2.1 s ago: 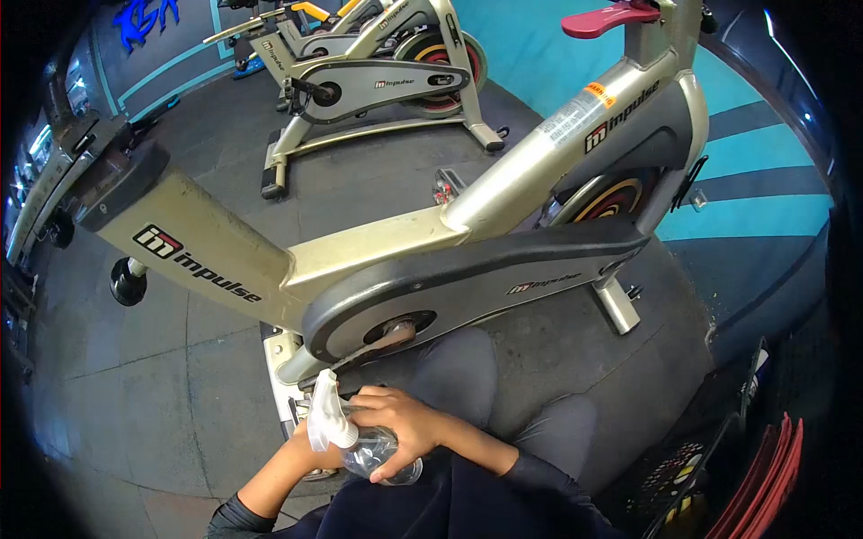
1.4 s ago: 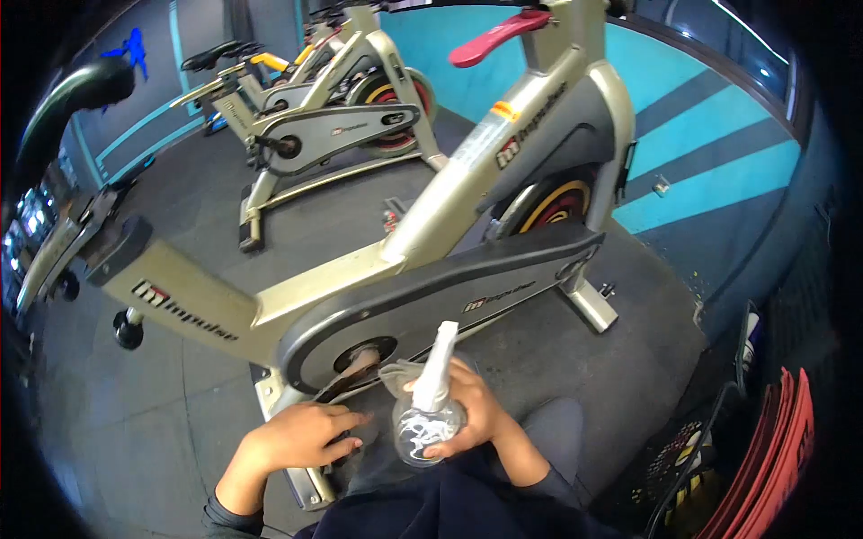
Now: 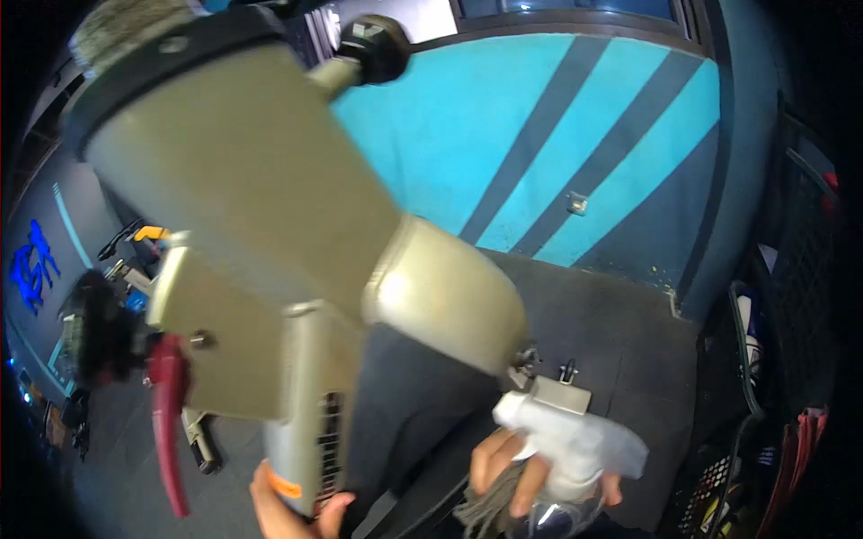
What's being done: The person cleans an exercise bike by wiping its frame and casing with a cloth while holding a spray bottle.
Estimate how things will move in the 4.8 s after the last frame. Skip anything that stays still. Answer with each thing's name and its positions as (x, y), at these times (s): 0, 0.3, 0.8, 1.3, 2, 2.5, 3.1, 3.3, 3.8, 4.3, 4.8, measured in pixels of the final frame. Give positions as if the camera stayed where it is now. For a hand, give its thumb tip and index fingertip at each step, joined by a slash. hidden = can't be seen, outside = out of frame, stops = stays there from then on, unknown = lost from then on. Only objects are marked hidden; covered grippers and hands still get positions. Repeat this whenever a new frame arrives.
clear spray bottle with white trigger: (566, 485) (582, 437) (583, 471) outside hidden hidden outside outside outside outside (605, 526)
grey-brown cleaning cloth: (488, 508) (530, 458) (534, 494) outside outside hidden outside outside outside (548, 514) (595, 495)
left hand: (346, 491)/(267, 463) (329, 490)/(251, 466) (338, 489)/(247, 467) (343, 471)/(270, 457) (338, 470)/(274, 455) (337, 471)/(274, 452) (340, 468)/(277, 449) (343, 466)/(273, 444) (336, 476)/(275, 460) (319, 488)/(267, 458) (319, 486)/(267, 460)
right hand: (626, 493)/(513, 513) (623, 459)/(549, 469) (617, 480)/(559, 481) outside unknown

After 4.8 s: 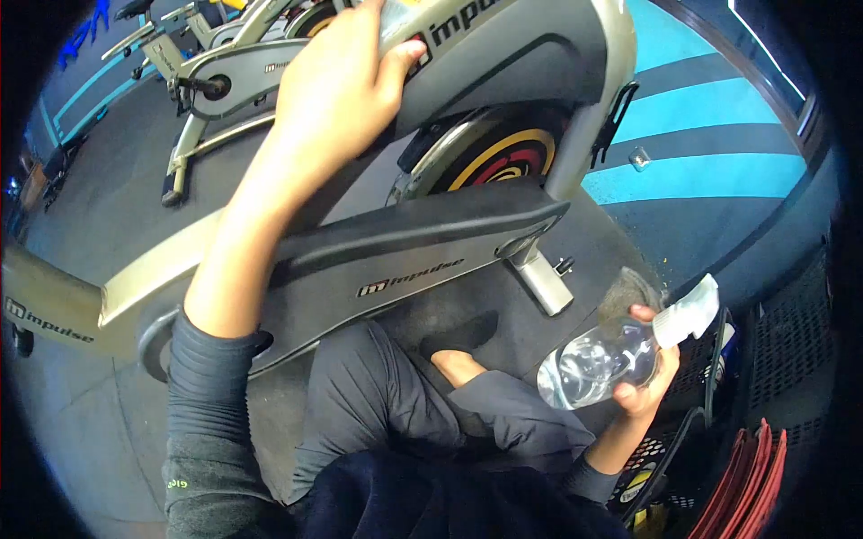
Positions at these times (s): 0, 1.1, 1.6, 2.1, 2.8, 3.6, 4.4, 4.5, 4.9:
clear spray bottle with white trigger: (620, 353) (384, 440) (409, 355) (393, 365) (385, 342) (389, 349) (388, 350) (390, 350) (376, 349)
grey-brown cleaning cloth: (628, 296) hidden (495, 391) (503, 386) (471, 204) (502, 187) (523, 186) (521, 188) (414, 212)
left hand: (418, 46)/(387, 1) (417, 452)/(431, 384) (432, 342)/(434, 250) (417, 356)/(425, 255) (400, 358)/(415, 296) (403, 364)/(419, 305) (400, 362)/(414, 332) (399, 362)/(412, 337) (394, 363)/(400, 338)
right hand: (608, 391)/(637, 314) (362, 479)/(384, 412) (490, 411)/(523, 361) (519, 406)/(528, 358) (423, 252)/(442, 195) (481, 206)/(482, 182) (520, 204)/(525, 182) (520, 201)/(523, 180) (380, 259)/(386, 215)

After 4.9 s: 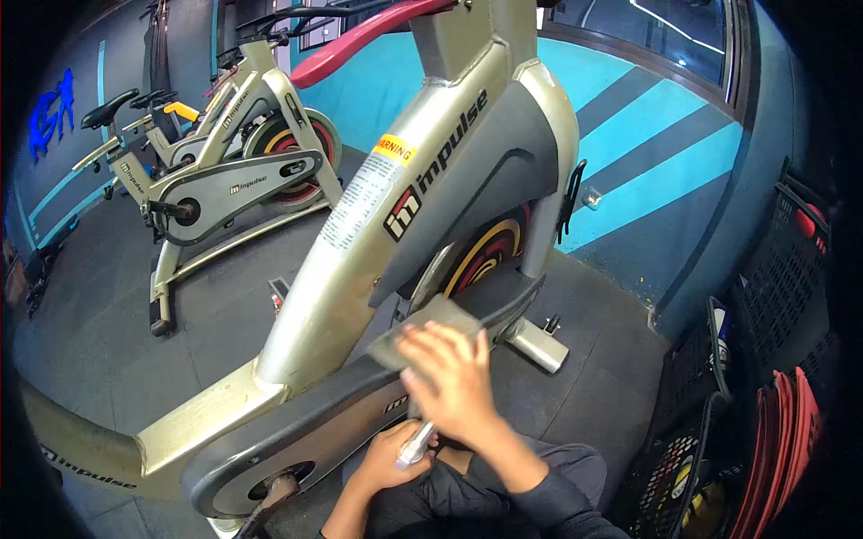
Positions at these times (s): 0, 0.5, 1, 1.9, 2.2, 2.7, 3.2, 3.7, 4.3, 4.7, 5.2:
clear spray bottle with white trigger: (411, 451) (413, 451) (420, 459) (417, 452) (420, 454) (431, 456) (437, 452) (426, 468) (440, 478) (431, 468) (413, 445)
grey-brown cleaning cloth: (422, 333) (432, 335) (496, 288) (494, 295) (502, 292) (396, 364) (513, 287) (371, 376) (506, 291) (456, 325) (448, 328)
left hand: (431, 458)/(430, 437) (430, 459)/(432, 438) (432, 463)/(434, 447) (431, 459)/(436, 438) (431, 462)/(437, 442) (448, 467)/(447, 439) (450, 464)/(447, 442) (451, 468)/(449, 441) (452, 484)/(458, 465) (449, 473)/(453, 451) (427, 452)/(430, 428)
right hand: (403, 379)/(399, 340) (455, 363)/(414, 330) (515, 322)/(487, 286) (511, 324)/(488, 287) (520, 324)/(498, 286) (429, 395)/(383, 356) (527, 317)/(510, 280) (394, 410)/(349, 371) (523, 319)/(502, 280) (472, 361)/(443, 316) (477, 359)/(434, 323)

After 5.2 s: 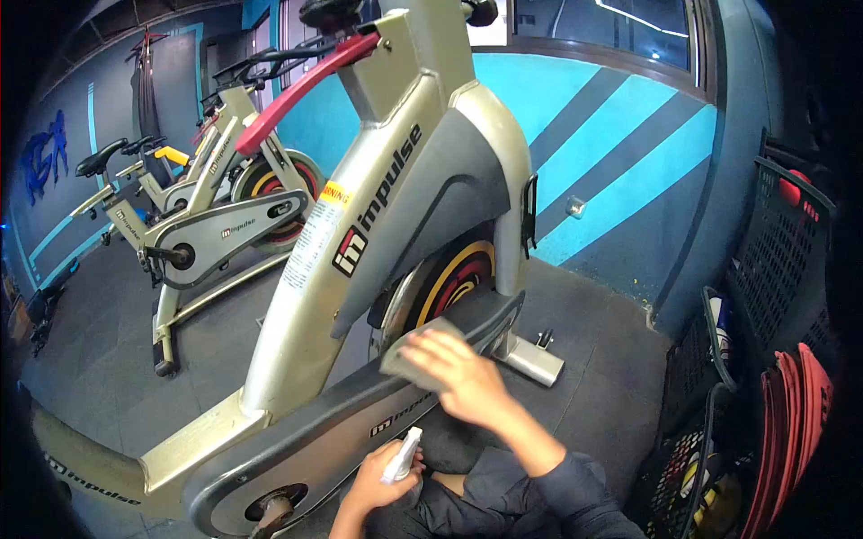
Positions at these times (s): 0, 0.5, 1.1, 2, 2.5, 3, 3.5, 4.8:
clear spray bottle with white trigger: (401, 466) (399, 469) (408, 470) (405, 485) (410, 469) (412, 472) (410, 480) (407, 487)
grey-brown cleaning cloth: (419, 353) (472, 321) (400, 363) (342, 408) (458, 314) (457, 310) (350, 402) (336, 412)
left hand: (415, 473)/(417, 450) (411, 474)/(414, 452) (419, 480)/(420, 461) (421, 484)/(418, 465) (420, 479)/(424, 459) (421, 480)/(426, 462) (427, 486)/(422, 458) (428, 483)/(427, 457)
right hand: (452, 380)/(404, 349) (489, 355)/(466, 316) (436, 391)/(390, 359) (374, 436)/(324, 411) (488, 333)/(454, 310) (479, 330)/(447, 307) (382, 431)/(336, 400) (369, 436)/(320, 410)

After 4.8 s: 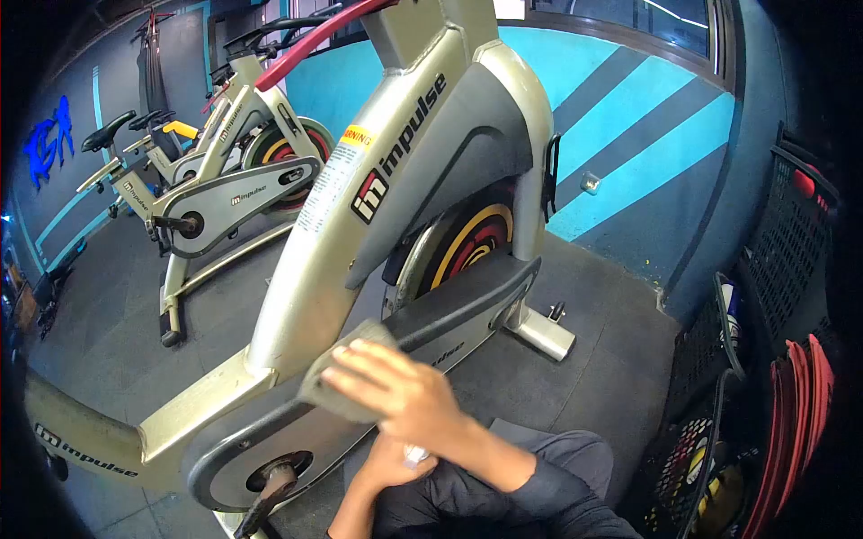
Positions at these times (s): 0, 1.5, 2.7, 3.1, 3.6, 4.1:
grey-brown cleaning cloth: (347, 372) (493, 276) (464, 285) (403, 329) (417, 333) (496, 286)
right hand: (380, 399)/(330, 369) (509, 303)/(492, 271) (493, 307)/(466, 281) (428, 368)/(390, 327) (444, 364)/(399, 325) (515, 318)/(493, 274)

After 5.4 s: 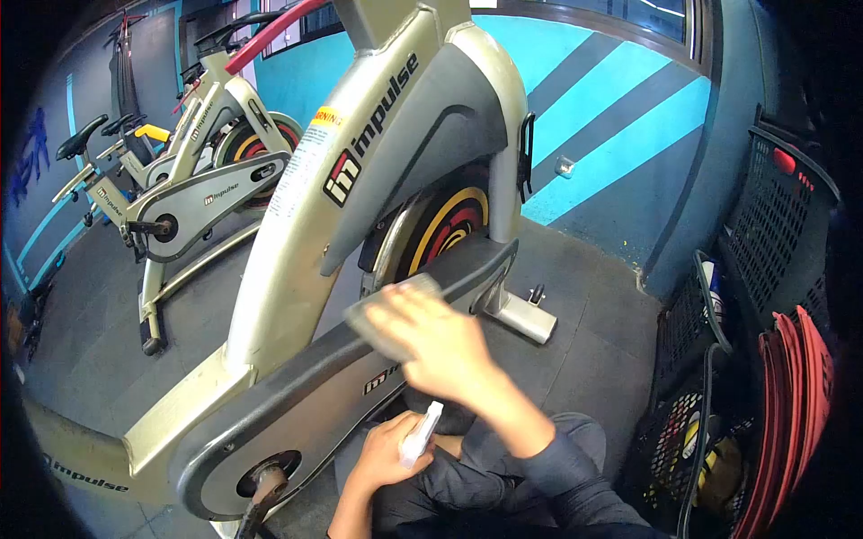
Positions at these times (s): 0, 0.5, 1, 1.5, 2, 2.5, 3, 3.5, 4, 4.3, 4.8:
clear spray bottle with white trigger: (417, 441) (413, 435) (419, 438) (409, 435) (412, 436) (408, 443) (401, 432) (407, 442) (409, 433) stops
grey-brown cleaning cloth: (390, 314) (440, 287) (458, 273) (386, 321) (473, 258) (350, 346) (475, 252) (365, 341) (450, 269) (460, 247) (458, 294)
left hand: (428, 452)/(428, 430) (425, 445)/(426, 424) (429, 449)/(430, 427) (427, 448)/(426, 423) (423, 449)/(424, 429) (426, 448)/(422, 423) (415, 444)/(416, 416) (419, 449)/(421, 426) stops
right hand: (414, 350)/(373, 307) (471, 313)/(428, 277) (482, 301)/(449, 263) (419, 345)/(369, 314) (492, 286)/(467, 248) (384, 375)/(329, 337) (497, 284)/(473, 242) (396, 380)/(347, 334) (487, 289)/(442, 254) (499, 270)/(456, 236) (483, 322)/(450, 276)

